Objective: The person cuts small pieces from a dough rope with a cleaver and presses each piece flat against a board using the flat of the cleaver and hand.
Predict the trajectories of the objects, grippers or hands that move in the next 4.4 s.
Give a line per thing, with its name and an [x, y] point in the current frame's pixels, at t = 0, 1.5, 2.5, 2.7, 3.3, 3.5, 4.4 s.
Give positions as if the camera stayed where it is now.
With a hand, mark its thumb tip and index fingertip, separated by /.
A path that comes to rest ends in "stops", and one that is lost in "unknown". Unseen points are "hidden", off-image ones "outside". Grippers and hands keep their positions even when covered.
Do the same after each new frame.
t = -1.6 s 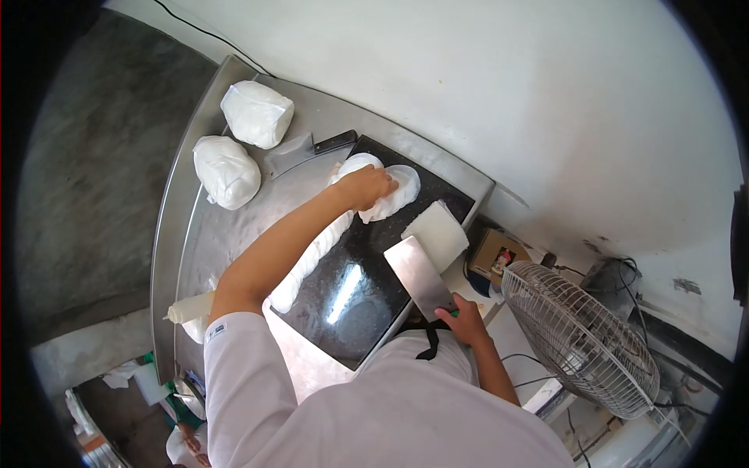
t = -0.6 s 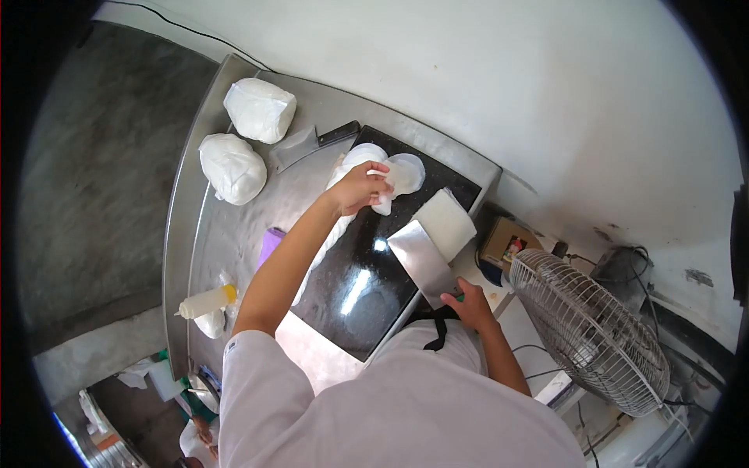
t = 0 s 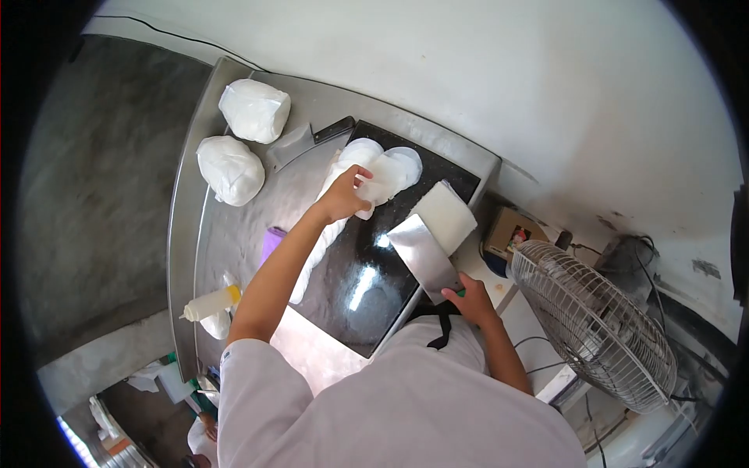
green-handled cleaver: [426, 259] [373, 289] [361, 294] [361, 294] [361, 294] [361, 294] [351, 317]
round white dough wrapper: [372, 192] [331, 277] [354, 270] [368, 255] [379, 182] [378, 182] hidden
left hand: [366, 204]/[368, 172] [325, 281]/[322, 224] [350, 271]/[342, 245] [365, 256]/[361, 230] [371, 191]/[360, 170] [366, 187]/[356, 173] [271, 354]/[261, 350]
right hand: [443, 288]/[456, 280] [401, 287]/[392, 272] [370, 265]/[369, 245] [393, 251]/[396, 232] [411, 273]/[415, 259] [415, 265]/[417, 250] [392, 324]/[384, 311]

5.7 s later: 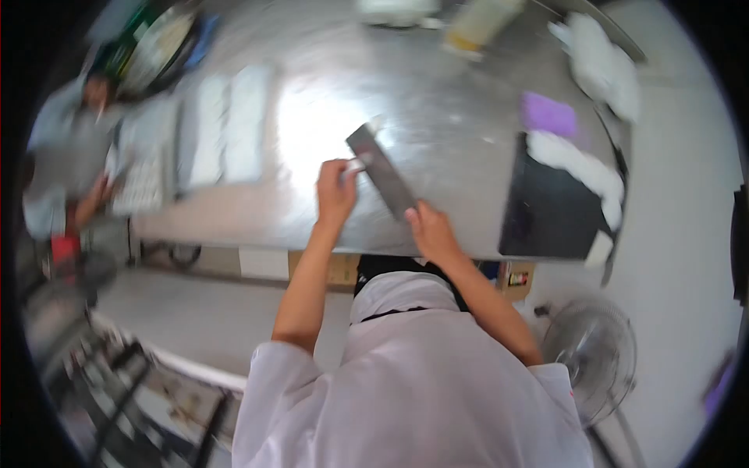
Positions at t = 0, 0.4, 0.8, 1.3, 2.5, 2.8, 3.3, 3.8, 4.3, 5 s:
green-handled cleaver: [384, 175] [542, 275] [542, 300] [603, 272] [534, 269] [541, 242] [549, 235] [551, 243] [562, 240] [556, 243]
white dough piece: [355, 166] [535, 240] [539, 237] hidden [545, 237] stops
left hand: [354, 167]/[347, 162] [541, 239]/[550, 237] [550, 243]/[561, 240] [565, 265]/[579, 231] [599, 233]/[600, 204] [555, 265]/[580, 244] [556, 264]/[584, 253] [556, 270]/[584, 260] [569, 262]/[598, 248] [563, 264]/[592, 252]
right hand: [410, 211]/[418, 213] [525, 298]/[516, 303] [539, 322]/[528, 320] [600, 283]/[588, 280] [531, 292]/[527, 294] [533, 273]/[544, 270] [536, 264]/[547, 266] [541, 271]/[559, 274] [553, 270]/[564, 266] [549, 274]/[561, 268]

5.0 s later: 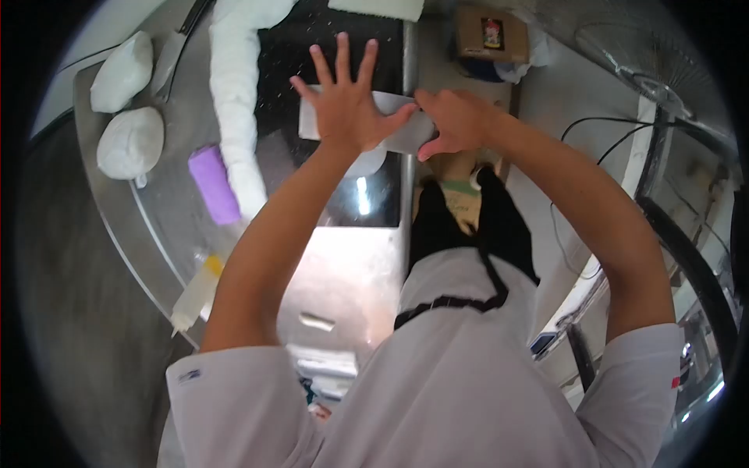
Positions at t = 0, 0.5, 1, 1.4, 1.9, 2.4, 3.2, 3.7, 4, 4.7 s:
green-handled cleaver: [370, 121] [367, 91] [354, 66] [370, 130] [388, 221] [380, 170] [354, 200] [329, 303] [332, 294] [501, 120]
white dough piece: [364, 154] [364, 154] [364, 154] [364, 154] [344, 146] [275, 7] hidden hidden hidden hidden
white dough piece: hidden hidden hidden hidden hidden hidden hidden hidden [318, 320] [361, 169]
short white dough rope: [316, 321] [316, 321] [316, 321] [316, 321] [316, 321] [316, 321] [307, 312] [327, 309] hidden hidden
left hand: [408, 102]/[369, 38] [404, 78]/[355, 16] [383, 63]/outside [351, 149]/[379, 125] [328, 152]/[319, 138] [261, 11]/[240, 9] [313, 312]/[305, 317] [327, 314]/[319, 313] [323, 312]/[316, 314] [353, 158]/[339, 131]
right hand: [421, 150]/[419, 97] [420, 124]/[415, 78] [396, 87]/[397, 51] [402, 168]/[403, 140] [425, 249]/[432, 228] [428, 179]/[429, 154] [395, 215]/[386, 195] [352, 305]/[344, 294] [364, 293]/[358, 283] [510, 171]/[515, 156]

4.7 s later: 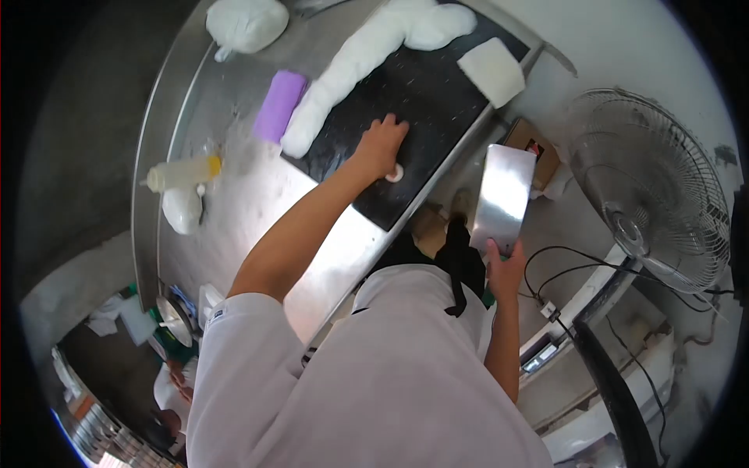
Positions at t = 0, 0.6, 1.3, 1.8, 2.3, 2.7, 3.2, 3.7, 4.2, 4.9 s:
green-handled cleaver: [503, 202] [508, 95] [499, 195] [396, 176] [398, 162] [412, 131] [409, 154] [419, 155] [423, 142] [410, 156]
left hand: [392, 164]/[398, 140] [446, 159]/[422, 117] [431, 121]/[407, 93] [428, 174]/[424, 126] [431, 166]/[443, 113] [441, 144]/[453, 93] [447, 155]/[452, 100] [452, 157]/[452, 99] [457, 143]/[453, 87] [437, 144]/[454, 98]
right hand: [490, 238]/[498, 233] [504, 113]/[506, 129] [488, 213]/[490, 232] [415, 211]/[437, 190] [407, 206]/[436, 180] [417, 191]/[446, 164] [429, 192]/[451, 162] [439, 196]/[459, 162] [445, 187]/[461, 147] [423, 193]/[446, 163]

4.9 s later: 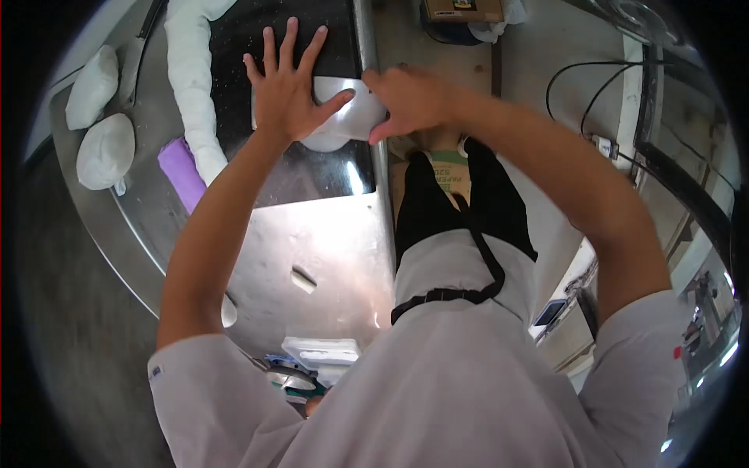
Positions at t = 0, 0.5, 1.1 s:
green-handled cleaver: [325, 108] [321, 66] hidden
left hand: [343, 69]/[308, 12] [354, 48]/outside [320, 87]/[322, 25]
right hand: [376, 131]/[374, 76] [368, 93]/[366, 38] [346, 44]/[351, 17]

